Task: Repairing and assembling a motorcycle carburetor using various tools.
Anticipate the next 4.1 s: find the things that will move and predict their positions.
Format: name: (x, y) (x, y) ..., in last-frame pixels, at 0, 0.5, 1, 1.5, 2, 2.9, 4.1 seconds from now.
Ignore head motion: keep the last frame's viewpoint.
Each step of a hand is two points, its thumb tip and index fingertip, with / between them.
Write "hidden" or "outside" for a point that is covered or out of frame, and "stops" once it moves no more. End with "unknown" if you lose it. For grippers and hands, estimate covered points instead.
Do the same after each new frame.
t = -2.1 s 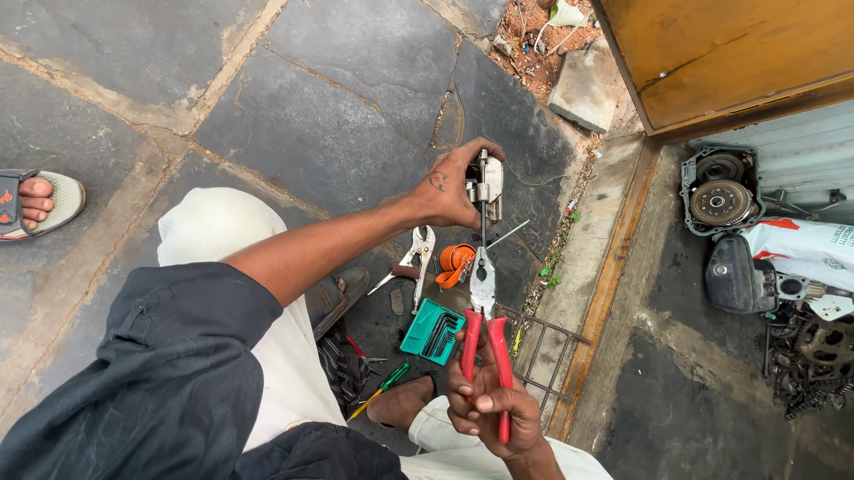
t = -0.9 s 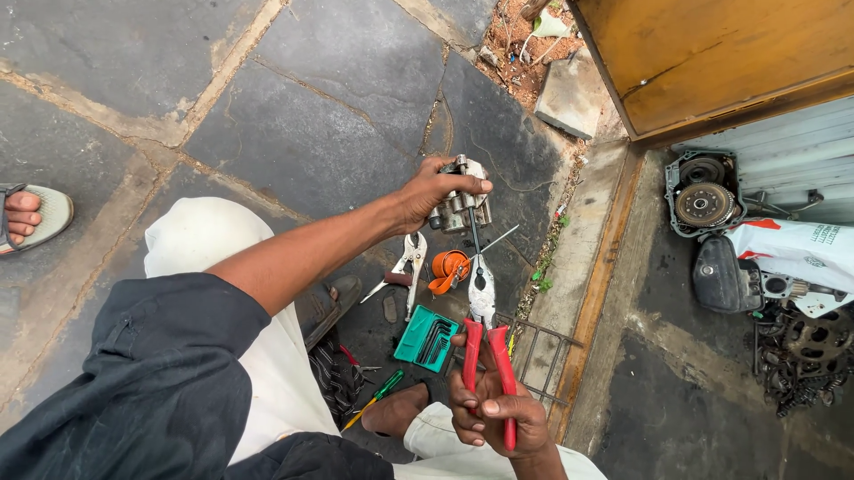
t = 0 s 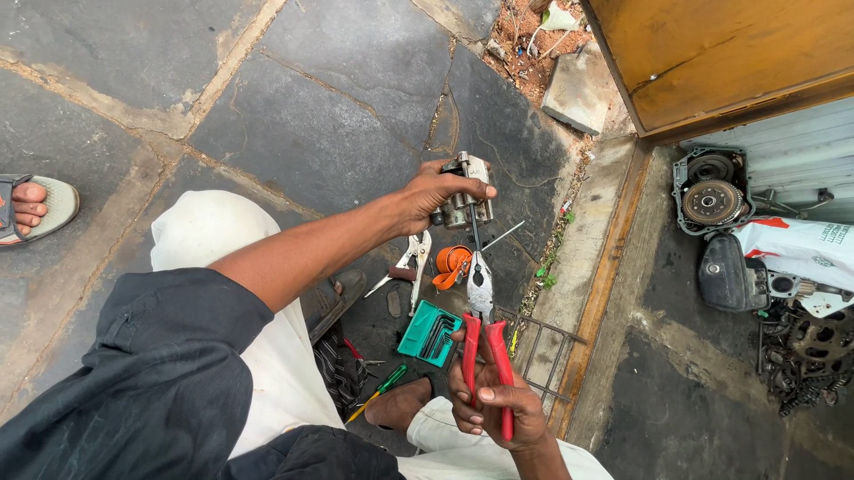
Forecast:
silver metal carburetor body: (467, 188) (468, 188) (477, 184) (473, 183) (463, 181) (452, 181) (436, 176)
red-handled pliers: (483, 328) (476, 331) (485, 336) (479, 333) (485, 330) (470, 328) (456, 304)
black hex key: (475, 229) (473, 233) (484, 232) (476, 232) (476, 228) (465, 228) (453, 234)
left hand: (487, 196)/(485, 167) (482, 196)/(494, 158) (496, 184)/(509, 146) (493, 201)/(498, 170) (485, 193)/(488, 169) (473, 194)/(470, 177) (465, 197)/(441, 167)
right hand: (488, 394)/(457, 331) (479, 388)/(449, 335) (491, 395)/(458, 337) (482, 394)/(453, 338) (478, 391)/(454, 334) (461, 378)/(440, 329) (458, 336)/(461, 298)

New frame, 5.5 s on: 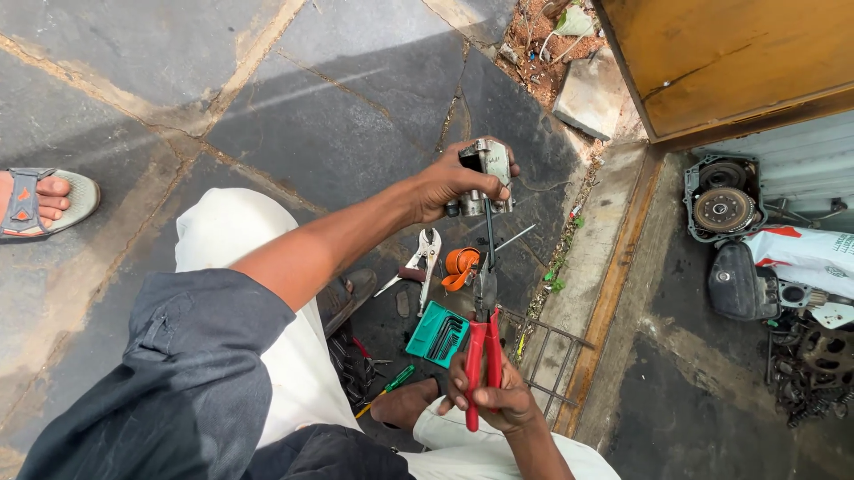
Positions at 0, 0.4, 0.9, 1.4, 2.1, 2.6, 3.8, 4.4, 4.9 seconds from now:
silver metal carburetor body: (486, 176) (494, 184) (491, 190) (486, 187) (464, 190) (454, 192) (473, 193) (477, 190) (461, 188)
red-handled pliers: (484, 331) (479, 343) (479, 349) (479, 342) (472, 328) (474, 312) (480, 340) (479, 345) (469, 329)
black hex key: (490, 233) (481, 248) (482, 253) (483, 249) (475, 244) (465, 243) (476, 245) (475, 248) (469, 245)
left hand: (501, 195)/(508, 166) (499, 209)/(518, 168) (507, 217)/(517, 180) (499, 214)/(512, 180) (486, 214)/(485, 189) (478, 213)/(461, 184) (490, 207)/(490, 195) (493, 211)/(502, 189) (484, 205)/(480, 187)
right hand: (481, 395)/(466, 316) (534, 396)/(450, 353) (474, 404)/(446, 378) (458, 386)/(441, 374) (445, 361)/(437, 349) (456, 338)/(459, 328) (486, 403)/(464, 320) (480, 402)/(456, 349) (446, 374)/(448, 331)

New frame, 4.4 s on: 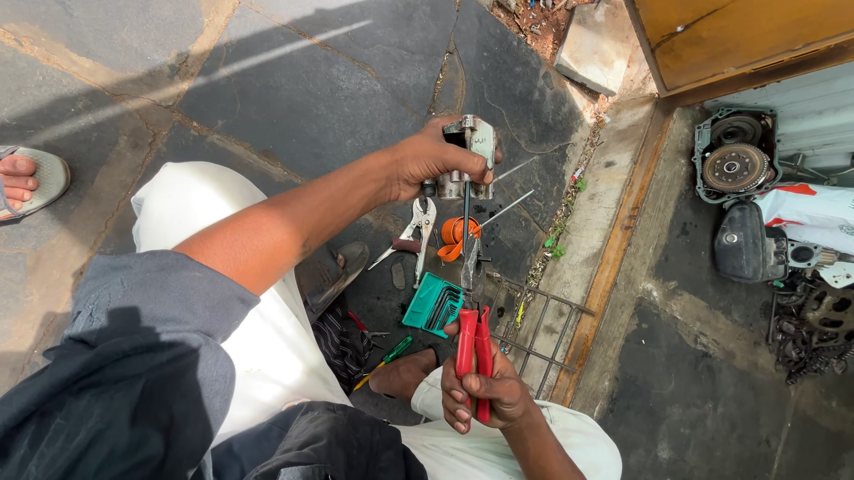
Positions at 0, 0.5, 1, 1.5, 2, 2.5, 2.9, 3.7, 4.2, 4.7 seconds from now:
silver metal carburetor body: (467, 155) (450, 153) (445, 158) (451, 146) (453, 152) (454, 153) (453, 148) (452, 150) (457, 153) (457, 162)
red-handled pliers: (472, 320) (462, 303) (456, 293) (473, 293) (467, 302) (462, 304) (474, 295) (489, 291) (489, 311) (468, 304)
left hand: (484, 177)/(495, 153) (476, 171)/(472, 151) (470, 177)/(454, 149) (478, 163)/(469, 142) (479, 178)/(471, 143) (477, 180)/(470, 148) (481, 163)/(472, 139) (478, 182)/(469, 149) (480, 182)/(476, 151) (478, 190)/(475, 155)
right hand: (474, 379)/(449, 324) (438, 351)/(441, 306) (437, 331)/(444, 314) (488, 331)/(462, 290) (441, 354)/(457, 296) (436, 367)/(452, 302) (456, 361)/(467, 284) (458, 331)/(486, 291) (479, 368)/(471, 300) (456, 346)/(461, 292)

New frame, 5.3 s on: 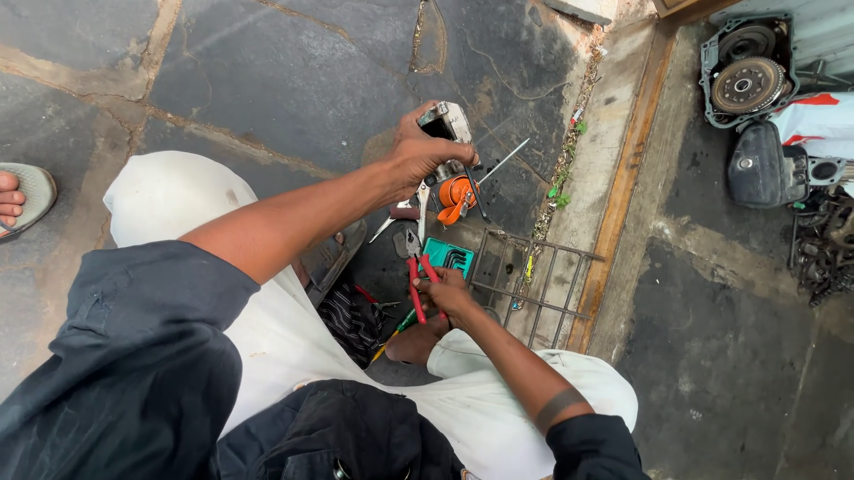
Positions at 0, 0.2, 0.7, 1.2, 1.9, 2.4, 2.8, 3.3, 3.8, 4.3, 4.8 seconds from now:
silver metal carburetor body: (447, 135) (445, 153) (452, 135) (466, 186) (451, 187) (448, 183) (445, 186) (454, 194) (485, 168) (510, 180) (522, 175)
red-handled pliers: (416, 269) (415, 267) (386, 274) stops
black hex key: (476, 197) (471, 214) (493, 202) (500, 239) (490, 236) (492, 229) (484, 237) (498, 240) (541, 226) (544, 237) (554, 241)
left hand: (472, 157)/(462, 126) (469, 172)/(459, 142) (486, 161)/(469, 117) (483, 183)/(474, 161) (470, 181)/(461, 162) (468, 180)/(459, 157) (467, 189)/(459, 164) (477, 203)/(462, 171) (520, 202)/(492, 148) (527, 210)/(519, 156) (539, 210)/(536, 145)
right hand: (414, 281)/(414, 281) (417, 282)/(417, 279) (524, 241)/(497, 238) (526, 276)/(506, 265) (494, 273)/(500, 253) (507, 262)/(509, 250) (513, 265)/(518, 252) (522, 261)/(537, 249) (559, 252)/(563, 241) (544, 267)/(551, 263) (554, 287)/(542, 263)

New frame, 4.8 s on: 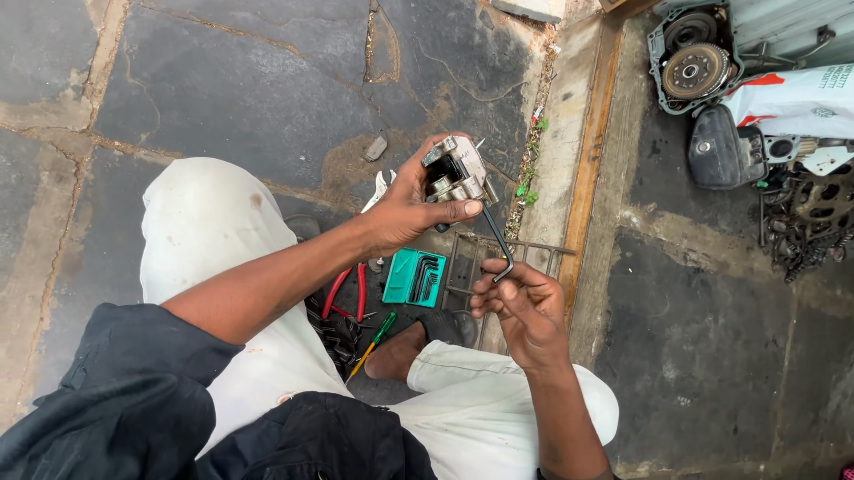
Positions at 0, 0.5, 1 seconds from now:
silver metal carburetor body: (458, 176) (447, 185) (441, 179)
black hex key: (499, 240) (484, 245) (479, 240)
left hand: (475, 211)/(472, 145) (463, 218)/(458, 153) (459, 219)/(456, 145)
right hand: (501, 287)/(490, 263) (485, 268)/(492, 248) (499, 267)/(481, 265)

